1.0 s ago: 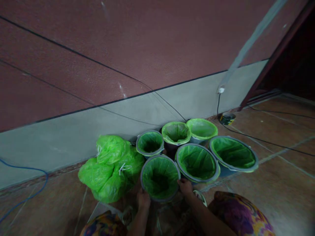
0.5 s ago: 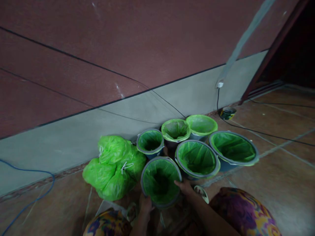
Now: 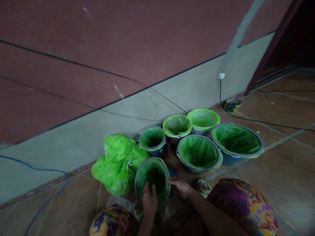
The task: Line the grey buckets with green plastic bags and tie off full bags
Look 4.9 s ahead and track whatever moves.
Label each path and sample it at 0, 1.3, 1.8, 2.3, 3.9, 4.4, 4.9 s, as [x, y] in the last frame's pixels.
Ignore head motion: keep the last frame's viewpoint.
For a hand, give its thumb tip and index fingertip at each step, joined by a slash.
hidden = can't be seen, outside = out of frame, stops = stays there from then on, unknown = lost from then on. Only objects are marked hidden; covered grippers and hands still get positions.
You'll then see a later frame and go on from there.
grey bucket with green liner: [153, 183] [151, 194] [152, 201] [158, 203] [158, 198] [159, 200] [157, 195]
grey plastic rim ring: [153, 182] [148, 193] [149, 200] [157, 203] [156, 197] [158, 200] [154, 194]
left hand: [148, 189]/[144, 186] [157, 212]/[154, 199] [164, 213]/[166, 204] [171, 230]/[174, 224] [171, 213]/[174, 203] [171, 225]/[172, 222] [152, 224]/[155, 217]
right hand: [168, 180]/[170, 181] [164, 200]/[163, 197] [163, 187]/[166, 188] [168, 180]/[169, 183] [170, 182]/[170, 182] [171, 184]/[171, 182] [165, 189]/[168, 190]

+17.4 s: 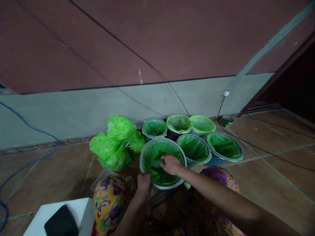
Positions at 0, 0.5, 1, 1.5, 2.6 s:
left hand: [151, 176]/[152, 174] [151, 170]/[150, 170] [146, 172]/[144, 170] [145, 170]/[142, 169] [145, 169]/[142, 168]
right hand: [162, 164]/[162, 160] [175, 161]/[175, 162] [176, 161]/[175, 158] stops

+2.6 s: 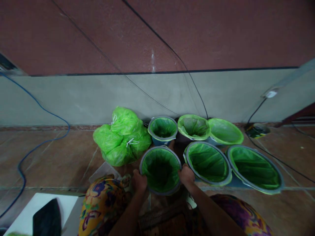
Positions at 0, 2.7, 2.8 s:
grey plastic rim ring: [161, 170] [202, 148] [202, 148]
left hand: [143, 175]/[140, 174] [146, 176]/[139, 173] [155, 183]/[155, 178]
right hand: [181, 171]/[183, 170] [192, 170]/[190, 169] [181, 174]/[177, 174]

